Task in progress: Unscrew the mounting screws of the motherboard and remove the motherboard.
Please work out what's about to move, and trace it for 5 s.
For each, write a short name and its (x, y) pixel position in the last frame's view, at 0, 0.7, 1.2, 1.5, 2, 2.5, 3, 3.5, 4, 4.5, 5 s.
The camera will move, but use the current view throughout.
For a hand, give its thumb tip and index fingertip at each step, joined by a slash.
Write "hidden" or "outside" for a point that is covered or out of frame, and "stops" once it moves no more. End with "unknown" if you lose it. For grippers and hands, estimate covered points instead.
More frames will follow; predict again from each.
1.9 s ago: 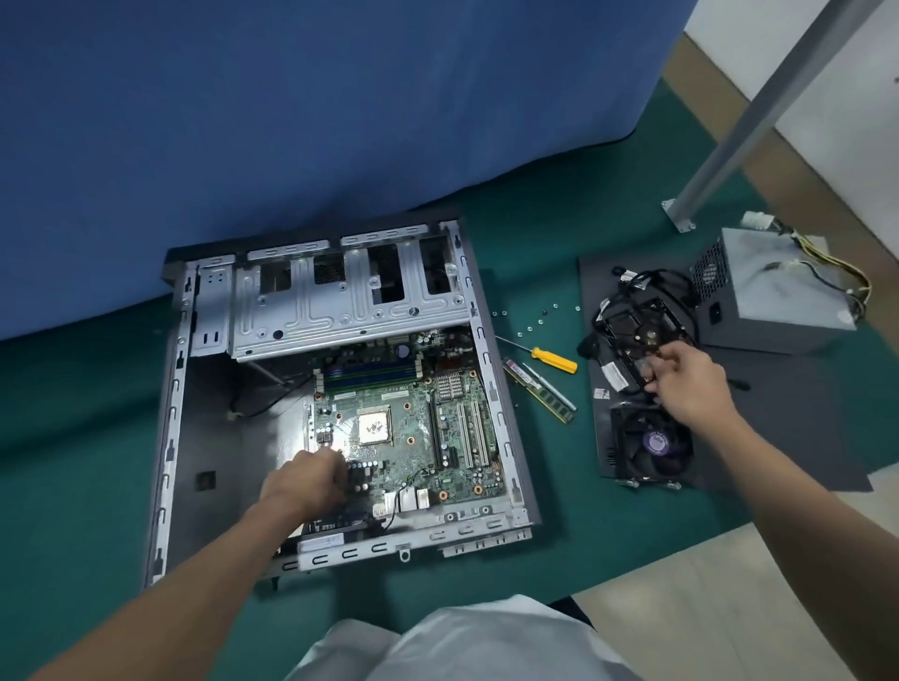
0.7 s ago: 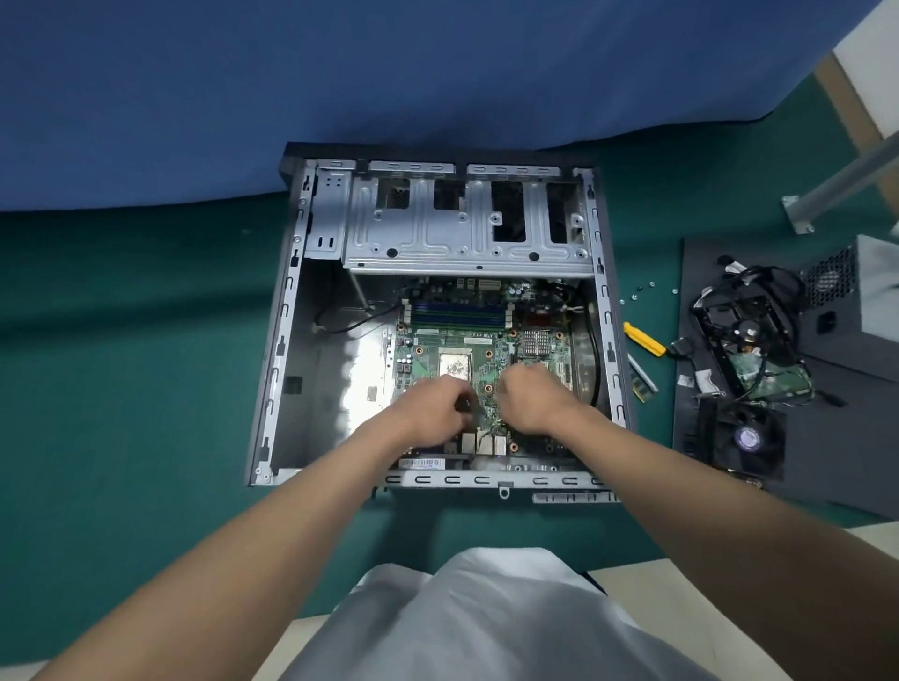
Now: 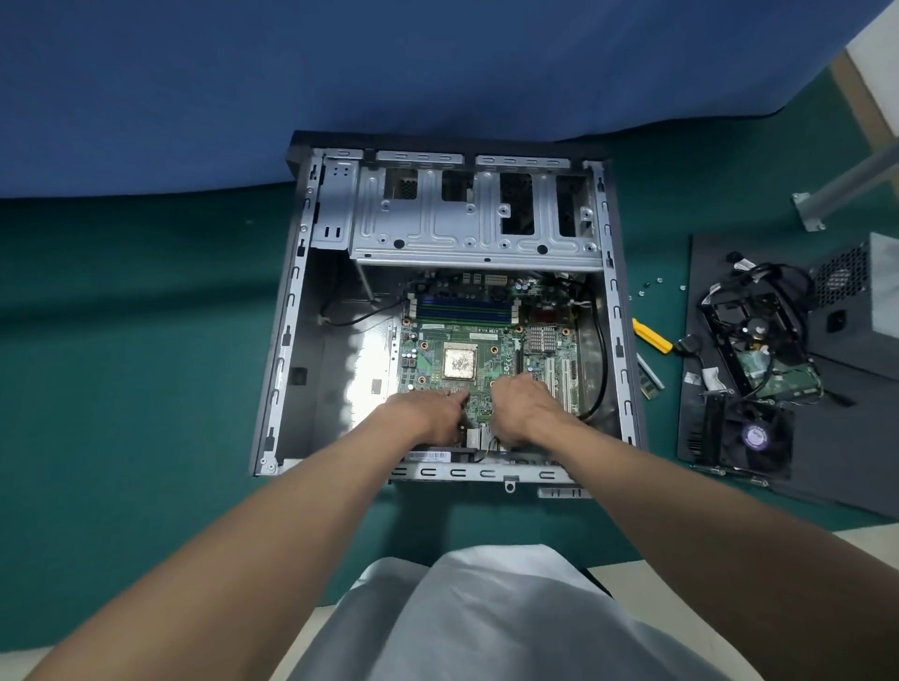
long black front-panel cable: (604, 354) (604, 354) (604, 354) (604, 354) (604, 354) (604, 354) (604, 354) (599, 331) (604, 341) (605, 343) (584, 337)
left hand: (459, 433)/(475, 413) (468, 422)/(466, 410) (426, 367)/(409, 323) (413, 370)/(409, 320) (408, 376)/(415, 336) (410, 378)/(412, 329) (419, 379)/(410, 334) (525, 435)/(528, 402) (509, 428)/(524, 395) (501, 426)/(524, 393) (492, 369)/(505, 365)
right hand: (515, 420)/(502, 423) (480, 397)/(488, 405) (418, 300)/(424, 308) (415, 300)/(419, 307) (411, 300)/(409, 303) (418, 300)/(411, 300) (486, 337)/(471, 325) (559, 399)/(576, 394) (552, 417)/(579, 404) (553, 416)/(579, 408) (503, 401)/(529, 405)

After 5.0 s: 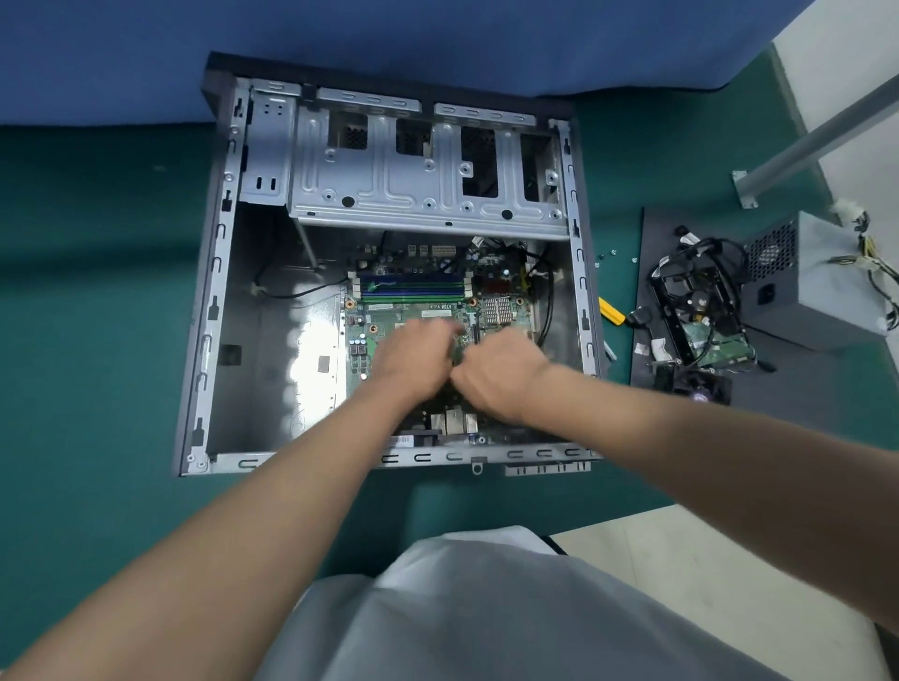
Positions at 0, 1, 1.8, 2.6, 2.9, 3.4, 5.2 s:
long black front-panel cable: (548, 309) hidden (398, 263) stops
black cable with yellow connector: hidden hidden (516, 263) (513, 262) (514, 263) (516, 260) (522, 308)
left hand: (451, 343)/(465, 338) (496, 280)/(505, 273) (439, 325)/(432, 277) (417, 335)/(433, 277) (417, 332)/(433, 278) (411, 335)/(433, 277) (417, 340)/(434, 276)
right hand: (464, 376)/(492, 380) (493, 344)/(503, 348) (515, 275)/(517, 290) (506, 273)/(515, 291) (509, 280)/(518, 292) (519, 272)/(523, 276) (516, 259)/(525, 252)

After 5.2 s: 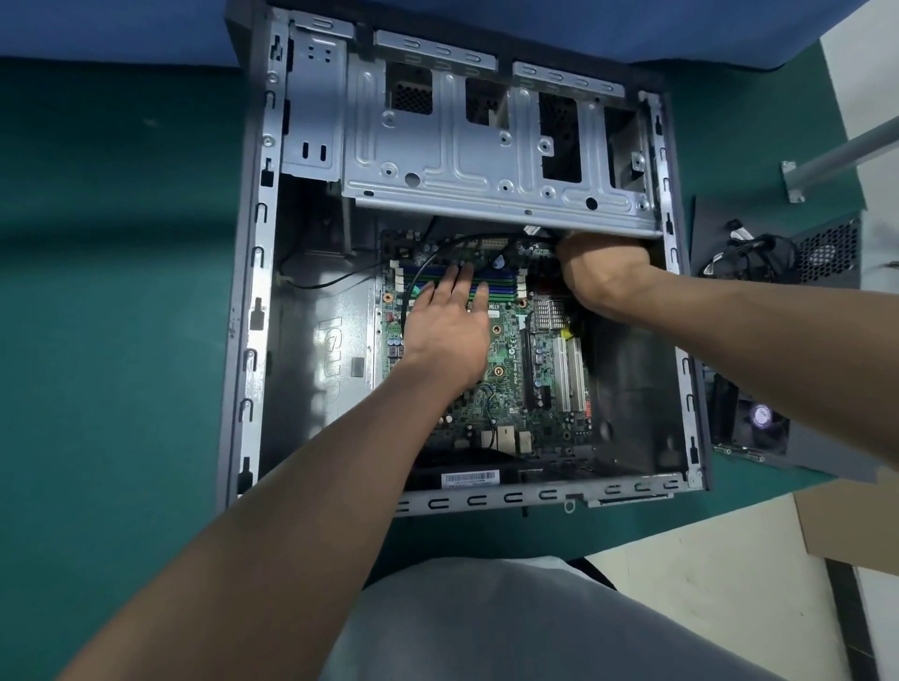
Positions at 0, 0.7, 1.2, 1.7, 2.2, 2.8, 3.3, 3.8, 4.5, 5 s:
green motherboard: (487, 348) (488, 347) (493, 344) (481, 313) (530, 358) outside outside outside (823, 363) (812, 376)
long black front-panel cable: (442, 247) (442, 247) (442, 247) (442, 247) hidden hidden hidden (643, 332) (648, 309) (610, 338)
black cable with yellow connector: (573, 306) (593, 311) (593, 311) (593, 311) (593, 311) (593, 311) (593, 311) (593, 311) (593, 311) hidden
left hand: (462, 341)/(482, 268) (475, 373)/(504, 346) (449, 428)/(449, 419) (485, 429)/(436, 483) (490, 448)/(427, 506) (509, 433)/(472, 467) (685, 437)/(646, 467) (706, 395)/(670, 326) (696, 314)/(657, 360) (728, 385)/(667, 311)
right hand: (576, 253)/(581, 244) (532, 392)/(522, 374) (499, 424)/(503, 428) (520, 351)/(459, 308) (575, 289)/(535, 288) unknown

